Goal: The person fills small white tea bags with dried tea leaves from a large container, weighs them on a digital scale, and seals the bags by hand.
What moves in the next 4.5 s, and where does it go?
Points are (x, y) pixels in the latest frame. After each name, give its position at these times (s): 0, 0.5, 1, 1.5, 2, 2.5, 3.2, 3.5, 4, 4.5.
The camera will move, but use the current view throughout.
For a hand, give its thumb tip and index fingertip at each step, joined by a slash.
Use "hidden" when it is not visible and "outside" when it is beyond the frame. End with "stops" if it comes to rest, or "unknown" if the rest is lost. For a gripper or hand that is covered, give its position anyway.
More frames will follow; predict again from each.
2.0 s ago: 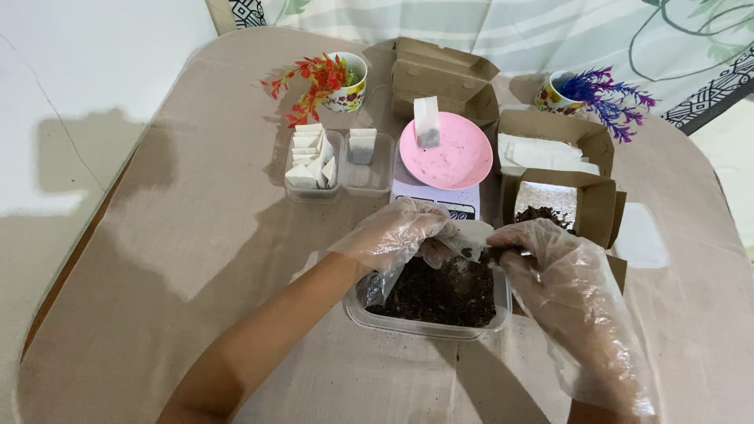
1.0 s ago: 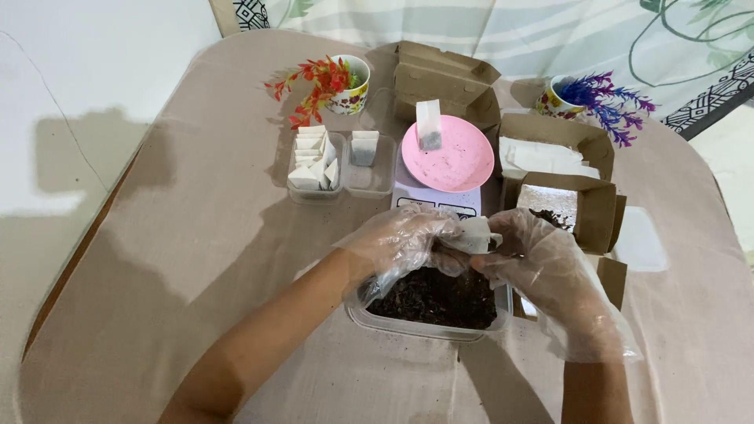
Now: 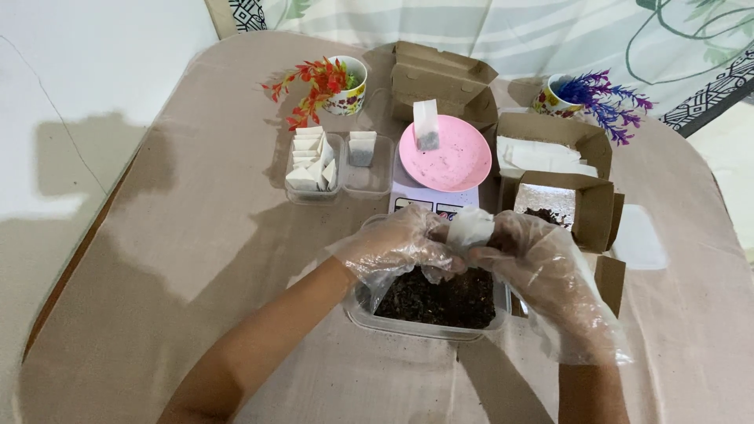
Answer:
filled white tea bag: (470, 228) (473, 222) (451, 236) (455, 249) (445, 232) (458, 232) (450, 218) (464, 226) (464, 213) (484, 195)
left hand: (467, 259)/(468, 245) (452, 241)/(458, 233) (445, 221)/(442, 216) (456, 238)/(444, 231) (454, 217)/(436, 222) (454, 227)/(447, 229) (445, 199)/(430, 216) (460, 212)/(449, 221) (458, 205)/(450, 210) (480, 212)/(464, 196)
right hand: (470, 251)/(475, 239) (454, 243)/(458, 228) (463, 270)/(465, 258) (446, 281)/(449, 262) (443, 272)/(448, 269) (461, 246)/(464, 237) (452, 269)/(455, 254) (446, 248)/(456, 234) (453, 232)/(463, 229) (478, 214)/(465, 202)

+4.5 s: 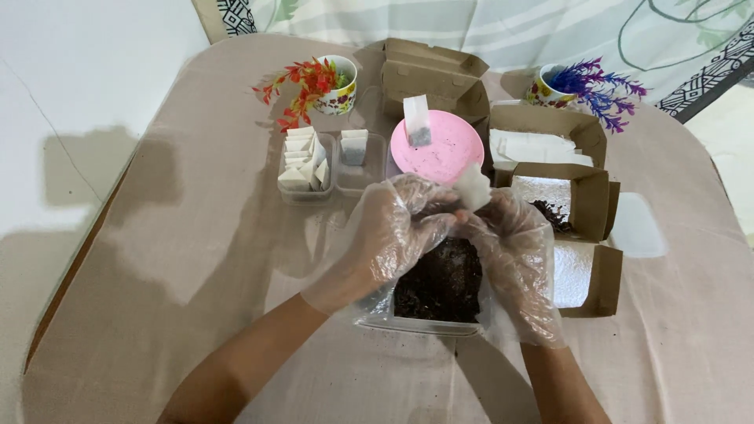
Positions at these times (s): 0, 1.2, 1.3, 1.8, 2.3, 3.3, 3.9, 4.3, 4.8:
filled white tea bag: (470, 190) (467, 199) (468, 199) (475, 203) (476, 206) (462, 203) (474, 191) (476, 205) (461, 219)
left hand: (466, 207)/(451, 192) (441, 195)/(430, 212) (447, 207)/(432, 207) (453, 212)/(445, 218) (458, 221)/(446, 223) (461, 212)/(459, 198) (465, 208)/(454, 195) (465, 220)/(458, 211) (470, 231)/(469, 219)
right hand: (465, 209)/(452, 197) (520, 234)/(517, 234) (508, 186)/(508, 190) (466, 198)/(488, 189) (474, 203)/(482, 195) (458, 205)/(465, 186) (452, 202)/(473, 188) (460, 214)/(484, 189) (454, 227)/(459, 214)

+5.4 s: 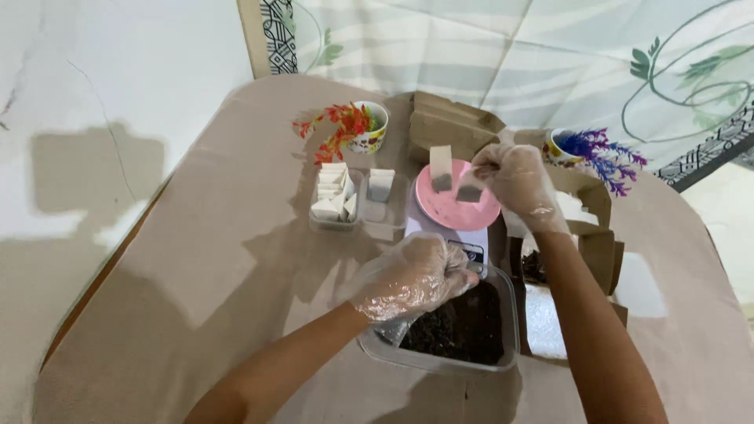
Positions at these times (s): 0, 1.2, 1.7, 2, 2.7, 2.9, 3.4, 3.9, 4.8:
filled white tea bag: (471, 185) (468, 167) stops
empty white tea bag: hidden hidden hidden hidden hidden hidden (582, 173) (508, 257) (455, 228)
left hand: (475, 277)/(451, 288) (455, 250)/(451, 260) (455, 252)/(441, 257) (457, 250)/(448, 258) (447, 253)/(448, 255) (449, 253)/(448, 257) (449, 257)/(459, 260) (503, 280)/(509, 239) (463, 195)/(446, 219)
right hand: (476, 171)/(473, 169) (471, 303)/(457, 297) (536, 186)/(537, 181) (532, 201)/(537, 199) (524, 206)/(535, 201) (534, 199)/(539, 201) (594, 156)/(589, 154) (541, 236)/(532, 231) (470, 286)/(457, 284)

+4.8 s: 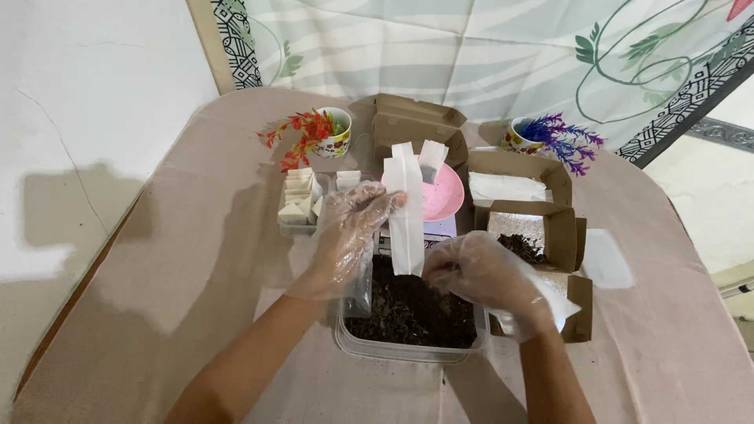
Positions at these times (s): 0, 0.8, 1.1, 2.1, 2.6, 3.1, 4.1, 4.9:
empty white tea bag: (405, 217) (399, 218) (404, 224) (429, 215) (430, 208) (424, 208) (419, 230) (434, 238)
left hand: (408, 184)/(397, 209) (360, 195)/(373, 197) (380, 202)/(386, 202) (408, 221)/(415, 199) (382, 207)/(424, 209) (423, 226)/(421, 211) (413, 217)/(424, 214) (416, 236)/(417, 235)
right hand: (429, 272)/(419, 272) (440, 228)/(440, 203) (419, 237)/(417, 203) (430, 218)/(435, 220) (427, 207)/(435, 230) (425, 221)/(428, 226) (417, 272)/(416, 252) (432, 231)/(442, 228)

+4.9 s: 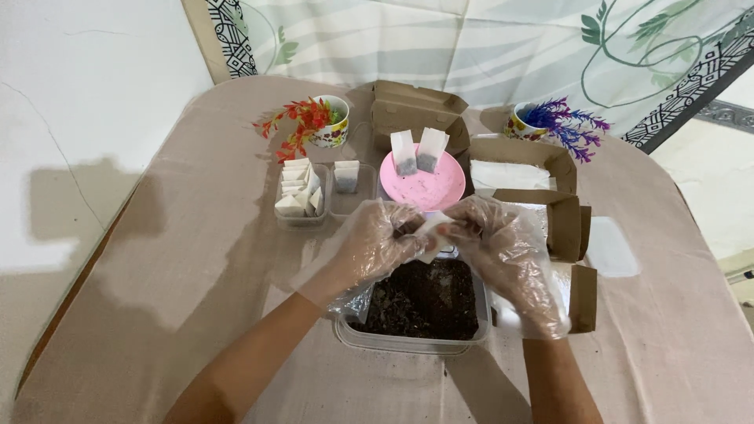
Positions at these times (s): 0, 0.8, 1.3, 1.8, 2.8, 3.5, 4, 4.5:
empty white tea bag: (434, 230) (442, 213) (437, 202) (436, 202) (432, 202) (438, 213) (442, 219) (434, 213)
left hand: (415, 228)/(416, 227) (445, 226)/(437, 211) (438, 223)/(433, 207) (431, 223)/(429, 204) (434, 219)/(437, 214) (435, 222)/(429, 216) (420, 221)/(420, 209) (422, 214)/(421, 223)
right hand: (431, 223)/(441, 220) (436, 218)/(436, 216) (442, 220)/(442, 212) (448, 220)/(442, 210) (440, 224)/(439, 217) (450, 224)/(450, 213) (461, 226)/(461, 224) (458, 215)/(457, 212)

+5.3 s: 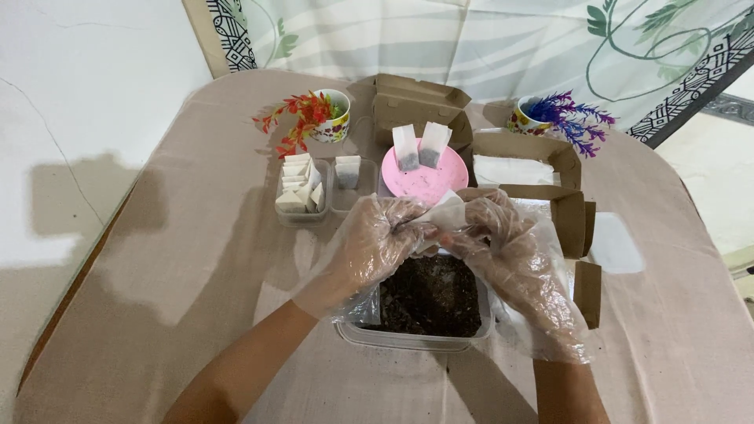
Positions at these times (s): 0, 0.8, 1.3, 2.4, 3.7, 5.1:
empty white tea bag: (441, 216) (462, 204) (448, 206) (424, 187) stops
left hand: (422, 224)/(432, 224) (433, 203)/(447, 210) (427, 197)/(435, 197) (393, 186)/(408, 180) stops
right hand: (446, 221)/(455, 212) (446, 222)/(458, 197) (458, 223)/(467, 205) (411, 273)/(408, 264) (444, 268)/(441, 260) (385, 283)/(376, 278)

